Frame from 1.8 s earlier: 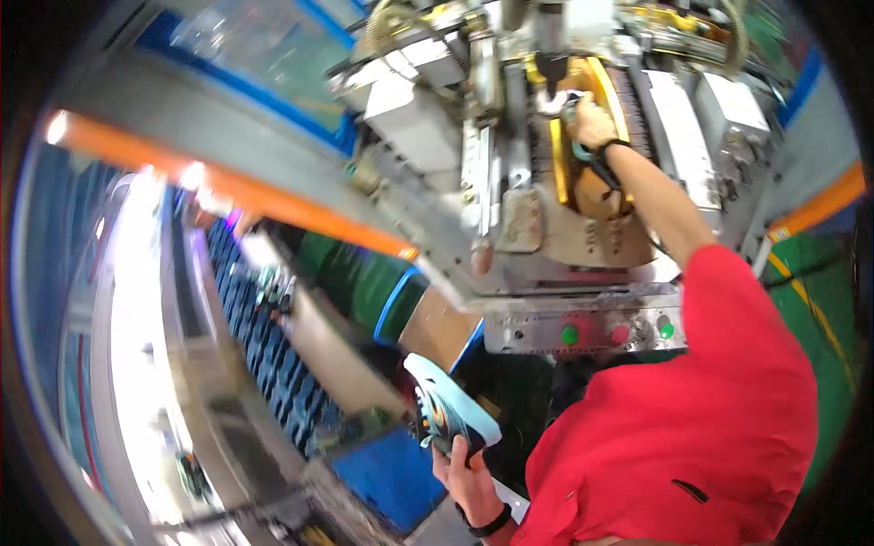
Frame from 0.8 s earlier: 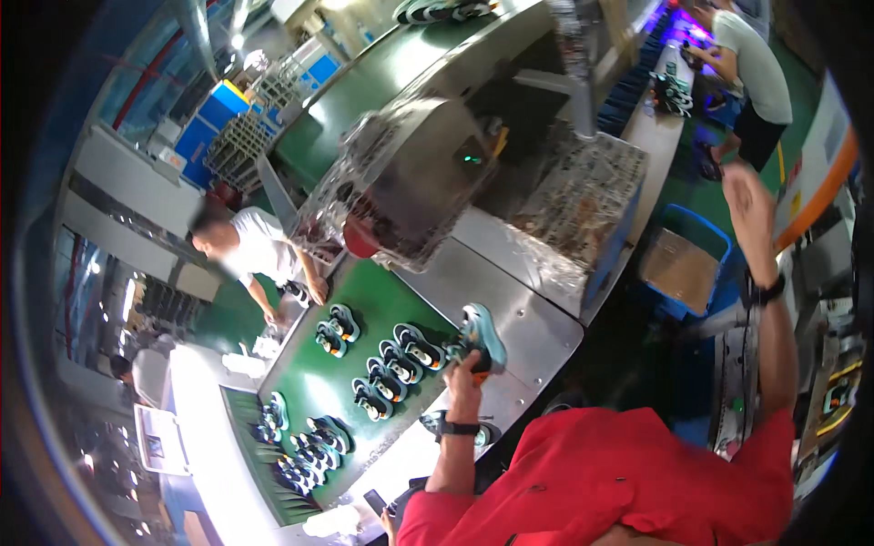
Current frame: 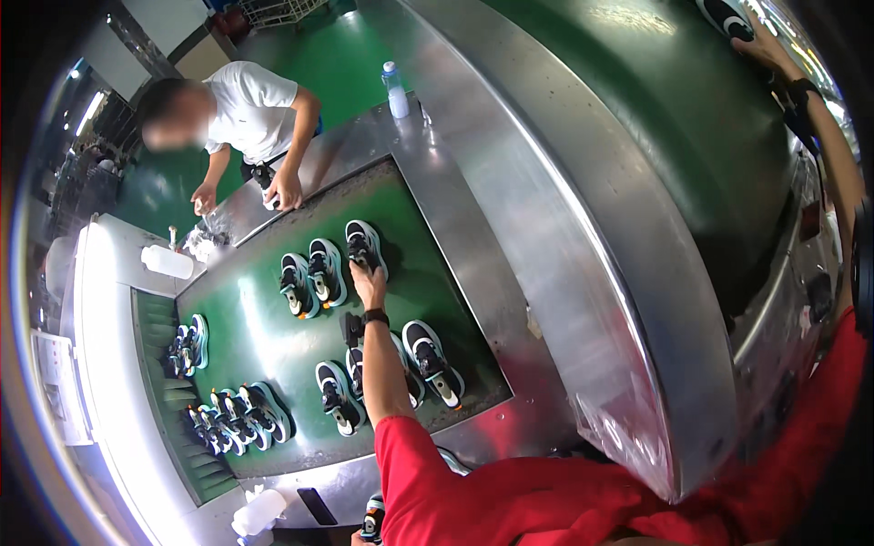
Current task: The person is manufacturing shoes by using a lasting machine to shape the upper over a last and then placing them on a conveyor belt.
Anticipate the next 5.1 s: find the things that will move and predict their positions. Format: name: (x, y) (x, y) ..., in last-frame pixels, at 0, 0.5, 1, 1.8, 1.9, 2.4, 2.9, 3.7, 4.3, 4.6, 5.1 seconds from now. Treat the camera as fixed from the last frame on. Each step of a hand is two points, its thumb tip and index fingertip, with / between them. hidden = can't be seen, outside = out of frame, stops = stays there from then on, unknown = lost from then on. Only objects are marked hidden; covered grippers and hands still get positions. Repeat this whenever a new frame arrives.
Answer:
black and turquoise sneaker: (365, 250) (352, 263) stops
black and turquoise sneaker: (728, 19) (780, 42) hidden outside outside outside (711, 540) outside hidden hidden hidden
black and turquoise sneaker: hidden hidden hidden outside outside outside (743, 512) (638, 498) (435, 315) (383, 255) (377, 249)
black and turquoise sneaker: hidden hidden hidden hidden hidden hidden hidden hidden hidden outside (596, 8)
left hand: (377, 267)/(351, 258) (572, 397)/(576, 391) (805, 433)/(809, 417) outside/(711, 545) outside/(712, 541) (707, 545)/(708, 540) (732, 507)/(738, 492) (615, 497)/(613, 483) (432, 318)/(426, 313) (396, 262)/(370, 255) (403, 259)/(370, 257)

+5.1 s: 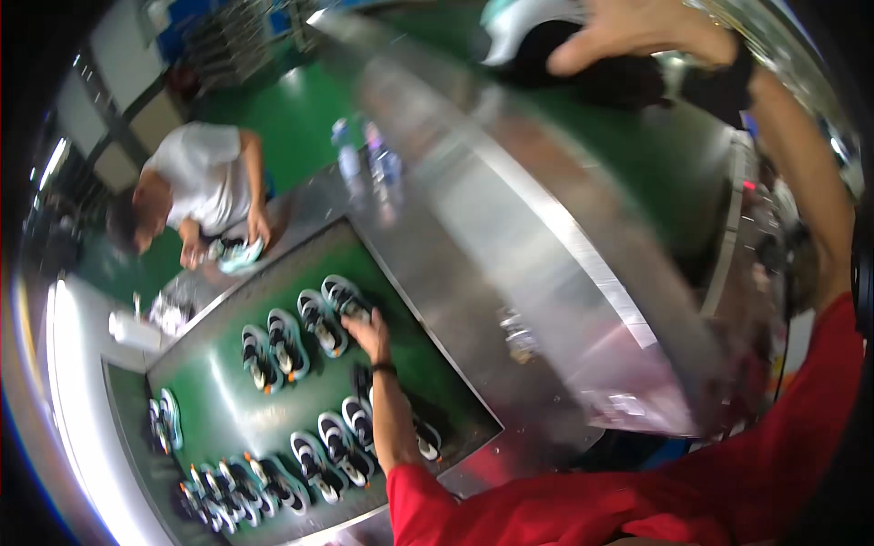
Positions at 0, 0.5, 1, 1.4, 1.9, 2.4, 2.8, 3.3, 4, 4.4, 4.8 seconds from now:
black and turquoise sneaker: (348, 302) (371, 329) stops
black and turquoise sneaker: (567, 41) hidden (803, 453) (749, 536) outside (738, 540) (740, 512) (753, 516) (753, 516) hidden hidden
black and turquoise sneaker: hidden hidden hidden hidden (748, 518) (755, 529) (775, 483) (723, 503) (457, 412) stops
left hand: (375, 309)/(342, 310) (642, 435)/(631, 404) (795, 444)/(796, 428) (748, 527)/(750, 517) (731, 520)/(743, 498) (741, 518)/(740, 515) (753, 472)/(755, 456) (686, 506)/(683, 499) (453, 407)/(434, 402) (538, 443)/(532, 432) (712, 482)/(714, 472)

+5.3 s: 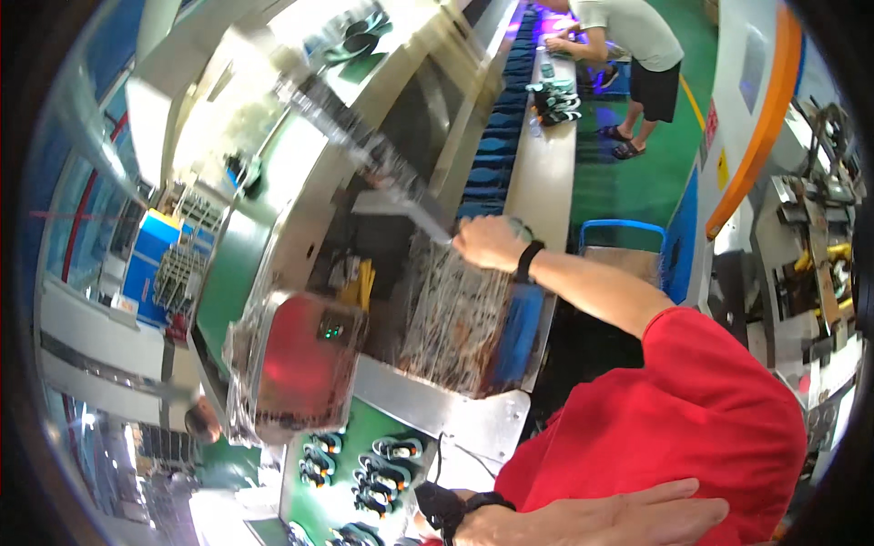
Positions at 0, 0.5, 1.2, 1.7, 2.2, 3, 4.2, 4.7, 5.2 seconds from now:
black and turquoise sneaker: hidden hidden (359, 48) (359, 48) (359, 48) (296, 106) (460, 311) (453, 321) (461, 316)
left hand: outside/(660, 516) outside/(781, 368) outside/(746, 306) outside/(727, 284) (299, 198)/(289, 187) (283, 135)/(263, 131) (445, 342)/(394, 308) (475, 333)/(431, 306) (478, 335)/(432, 303)
right hand: (458, 242)/(475, 238) (458, 242)/(470, 232) (456, 250)/(466, 236) (465, 239)/(472, 226) (463, 258)/(464, 224) (458, 264)/(460, 236) (492, 319)/(474, 260) (483, 305)/(478, 281) (482, 309)/(451, 255)

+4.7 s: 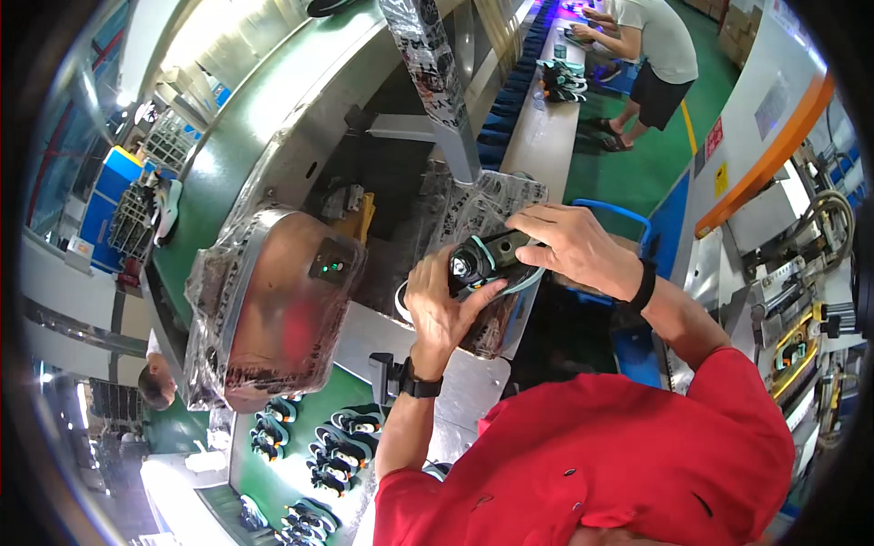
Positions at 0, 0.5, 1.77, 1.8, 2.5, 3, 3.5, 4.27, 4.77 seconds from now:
black and turquoise sneaker: (478, 270) (485, 265) (786, 442) (782, 445) (789, 372) (777, 348) (777, 348) hidden hidden
black and turquoise sneaker: (791, 355) (791, 355) (791, 355) (791, 355) (784, 376) (680, 349) (582, 417) (370, 410) (359, 407)
left hand: (503, 285)/(457, 249) (506, 287)/(461, 246) (790, 362)/(787, 342) (790, 358)/(789, 333) (771, 374)/(770, 364) (663, 368)/(657, 354) (577, 431)/(569, 419) (382, 407)/(366, 413) (385, 412)/(365, 421)
right hand: (522, 255)/(519, 229) (522, 258)/(506, 193) (786, 460)/(797, 457) (786, 463)/(797, 461) (806, 367)/(808, 374) (785, 346)/(797, 341) (678, 364)/(679, 360) (279, 98)/(232, 72) unknown

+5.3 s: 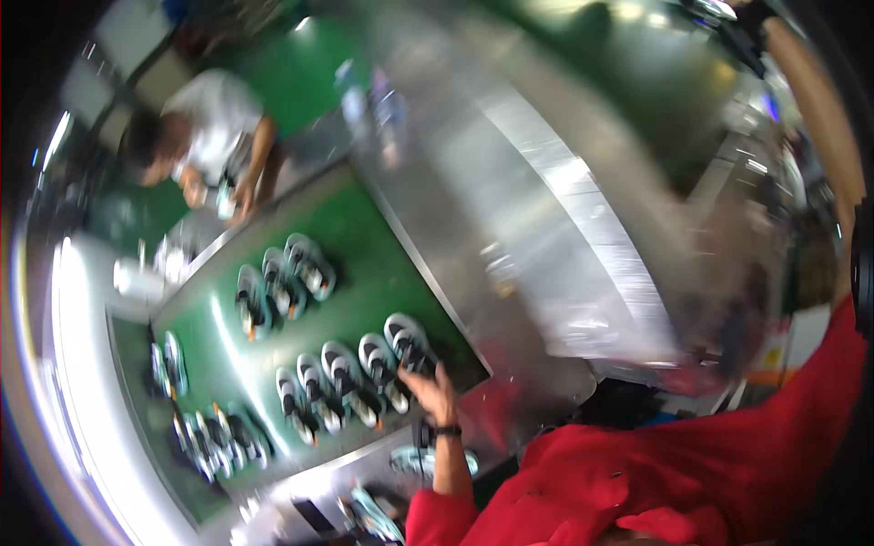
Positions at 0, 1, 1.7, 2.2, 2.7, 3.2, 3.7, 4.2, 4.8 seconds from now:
black and turquoise sneaker: hidden outside (734, 505) (759, 501) (728, 467) (642, 470) (453, 349) (326, 248) (320, 255)
black and turquoise sneaker: (411, 347) hidden hidden hidden hidden (398, 359) stops
black and turquoise sneaker: (710, 8) (748, 511) outside (723, 502) (732, 501) (732, 501) hidden hidden hidden
black and turquoise sneaker: hidden hidden hidden hidden hidden (702, 15) (702, 15) outside outside
left hand: (438, 368)/(401, 365) (740, 510)/(744, 498) (719, 498)/(727, 485) (739, 483)/(739, 472) (693, 466)/(690, 454) (608, 460)/(601, 451) (449, 331)/(441, 327) (333, 253)/(320, 251) (506, 346)/(501, 333)
right hand: outside (736, 520)/(740, 517) outside (725, 505)/(721, 512) (705, 481)/(710, 478) (694, 450)/(698, 446) unknown

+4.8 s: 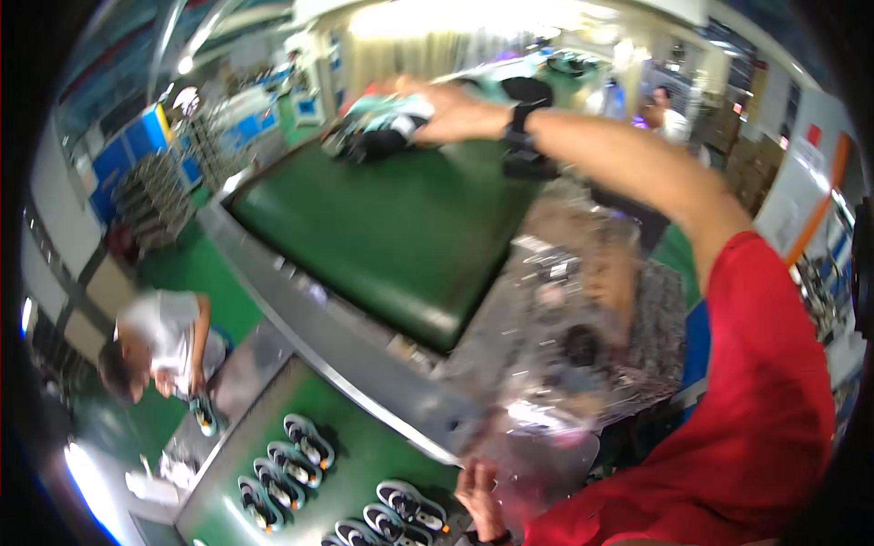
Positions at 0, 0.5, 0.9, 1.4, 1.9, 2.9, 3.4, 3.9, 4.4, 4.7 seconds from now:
black and turquoise sneaker: hidden hidden (816, 433) (816, 433) (793, 413) (734, 418) (634, 473) (437, 496) (398, 487) (401, 487)
black and turquoise sneaker: (389, 120) (575, 196) (727, 355) (791, 473) hidden (786, 421) (786, 421) hidden hidden hidden
black and turquoise sneaker: hidden hidden hidden hidden hidden hidden (361, 173) (361, 173) (451, 168) (400, 119)
left hand: (481, 467)/(475, 459) (646, 378)/(658, 344) (774, 361)/(775, 363) (800, 431)/(793, 428) (785, 423)/(785, 412) (718, 435)/(709, 428) (622, 486)/(616, 481) (441, 503)/(430, 502) (428, 488)/(399, 498) (432, 493)/(404, 498)
right hand: (409, 135)/(397, 102) (737, 131)/(720, 112) (808, 353)/(807, 335) unknown

